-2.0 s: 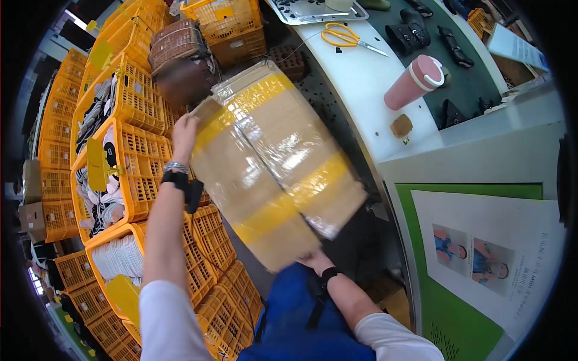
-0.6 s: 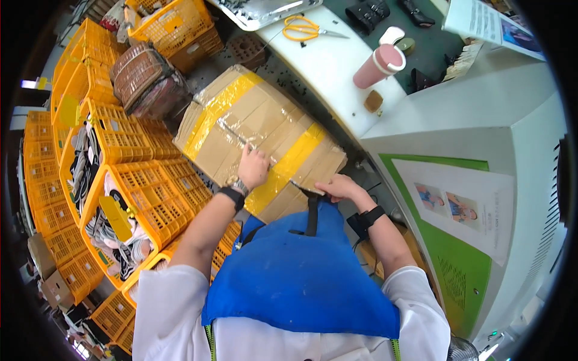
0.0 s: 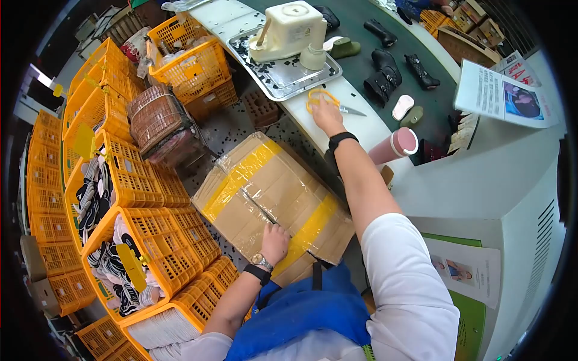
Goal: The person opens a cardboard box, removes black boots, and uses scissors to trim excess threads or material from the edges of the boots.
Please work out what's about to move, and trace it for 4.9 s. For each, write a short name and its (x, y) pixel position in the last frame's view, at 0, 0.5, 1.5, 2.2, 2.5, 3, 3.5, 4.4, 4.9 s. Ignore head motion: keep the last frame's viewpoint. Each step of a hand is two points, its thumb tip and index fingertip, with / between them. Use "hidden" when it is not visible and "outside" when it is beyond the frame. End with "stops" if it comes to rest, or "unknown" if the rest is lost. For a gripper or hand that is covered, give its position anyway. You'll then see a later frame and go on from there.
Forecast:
cardboard box with yellow tape: (271, 206) (276, 212) (279, 215) (279, 215) (279, 214) (278, 216) (278, 220) (272, 214) (270, 212)
yellow-handled scissors: (332, 105) (341, 144) (338, 267) (332, 266) (333, 264) (330, 261) (335, 243) (274, 220) (267, 211)
left hand: (283, 241)/(283, 237) (286, 239)/(286, 236) (282, 233)/(281, 230) (280, 234)/(282, 230) (277, 234)/(281, 230) (279, 229)/(280, 218) (275, 237)/(276, 236) (267, 252)/(269, 253) (271, 251)/(271, 251)
right hand: (315, 107)/(320, 100) (340, 158)/(347, 149) (330, 272)/(340, 272) (326, 272)/(321, 264) (331, 272)/(324, 264) (322, 263)/(326, 263) (323, 245)/(322, 241) (266, 226)/(265, 223) (257, 215)/(257, 213)

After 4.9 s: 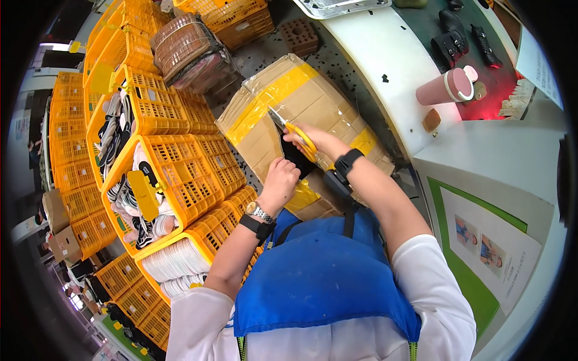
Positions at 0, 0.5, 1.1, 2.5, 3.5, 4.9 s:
cardboard box with yellow tape: (298, 135) (293, 139) (293, 140) (300, 140) (291, 167) (309, 142)
yellow-handled scissors: (294, 134) (297, 131) (300, 118) (385, 51) (389, 49) (389, 49)
left hand: (294, 179)/(295, 179) (295, 178)/(295, 179) (287, 186)/(289, 186) (302, 177)/(306, 172) (256, 223)/(244, 214) (297, 207)/(293, 199)
right hand: (283, 138)/(284, 136) (290, 142)/(290, 141) (288, 122)/(289, 120) (377, 50)/(390, 48) (343, 166)/(341, 143) (382, 150)/(386, 144)

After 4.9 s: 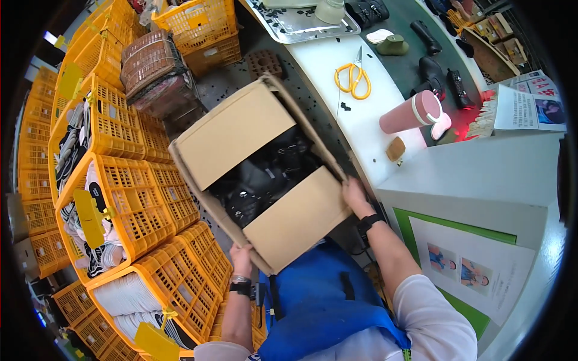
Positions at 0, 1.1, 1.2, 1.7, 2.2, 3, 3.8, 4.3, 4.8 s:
cardboard box with yellow tape: (264, 176) (304, 144) (307, 138) (297, 150) (293, 159) (304, 156) (311, 148) (275, 155) (262, 148)
left hand: (250, 245)/(247, 237) (273, 213)/(263, 209) (279, 208)/(268, 202) (279, 212)/(264, 212) (226, 120)/(228, 100) (216, 136)/(225, 113) (225, 132)/(227, 120) (193, 133)/(195, 138) (192, 127)/(197, 124)
right hand: (341, 184)/(344, 177) (333, 202)/(329, 206) (341, 194)/(339, 198) (331, 201)/(334, 199) (329, 215)/(344, 207) (264, 123)/(264, 130) (273, 129)/(269, 133) (200, 96)/(199, 106) (251, 142)/(252, 137)

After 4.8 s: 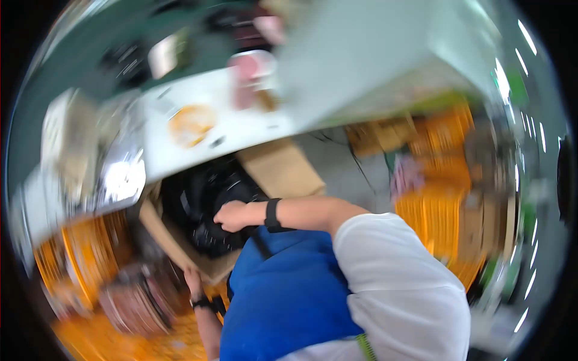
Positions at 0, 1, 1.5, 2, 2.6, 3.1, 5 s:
cardboard box with yellow tape: (217, 203) (200, 194) (222, 177) stops
yellow clip-on label tag: (380, 337) (380, 337) (380, 337) (380, 337) (336, 218) (447, 234) (382, 322)
left hand: (195, 270)/(192, 265) (166, 249)/(169, 251) (216, 222)/(210, 215) (259, 170)/(269, 162) (223, 182)/(224, 165) (339, 225)/(339, 208) (278, 238)/(277, 231)
right hand: (228, 227)/(221, 224) (249, 222)/(244, 217) (308, 255)/(306, 254) (300, 242)/(298, 243) (310, 220)/(310, 220) (387, 222)/(390, 220) (356, 295)/(355, 304)

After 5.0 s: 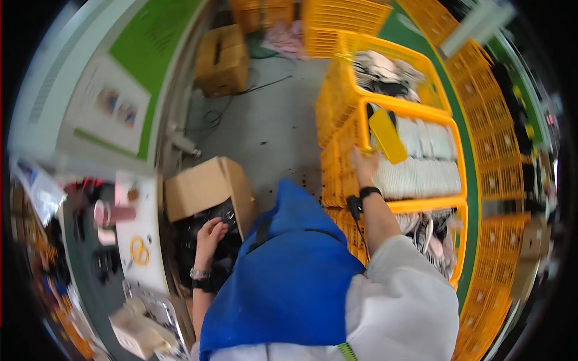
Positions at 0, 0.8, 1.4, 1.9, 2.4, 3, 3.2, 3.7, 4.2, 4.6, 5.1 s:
cardboard box with yellow tape: (210, 221) (224, 242) (232, 232) (227, 239) (213, 253) (225, 234) (228, 231) (222, 227) stops
yellow clip-on label tag: hidden hidden hidden (317, 312) (317, 312) (317, 312) (317, 312) (317, 312) (317, 312) (317, 312) (301, 201)
black buckled boot: hidden (210, 236) (210, 236) (210, 236) (211, 243) (194, 262) (192, 263) (128, 267) (142, 280) (187, 207) (154, 221)
left hand: (220, 225)/(222, 221) (260, 305)/(245, 313) (236, 295)/(234, 289) (227, 301)/(224, 296) (234, 342)/(223, 336) (243, 314)/(239, 308) (242, 313)/(240, 306) (174, 299)/(159, 284) (176, 280)/(161, 268) (201, 228)/(193, 220) (179, 232)/(179, 232)
right hand: (357, 147)/(372, 150) (239, 210)/(234, 209) (261, 254)/(257, 254) (241, 260)/(234, 259) (218, 242)/(216, 238) (212, 283)/(213, 274) (202, 287)/(207, 275) (147, 288)/(144, 276) (170, 309)/(163, 299) (303, 246)/(304, 247) (291, 214)/(290, 210)

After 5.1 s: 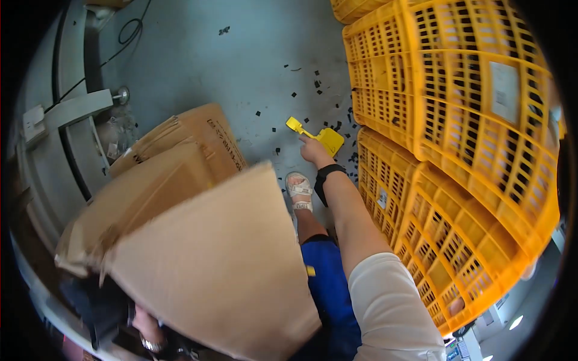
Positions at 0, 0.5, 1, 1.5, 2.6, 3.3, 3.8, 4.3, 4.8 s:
yellow clip-on label tag: (329, 142) (313, 145) hidden hidden hidden hidden hidden hidden hidden
black buckled boot: (98, 307) (107, 286) outside hidden outside outside outside outside outside
left hand: (133, 290)/(134, 283) (144, 272)/(142, 266) outside unknown
right hand: (303, 148)/(299, 138) (323, 139)/(325, 139) unknown

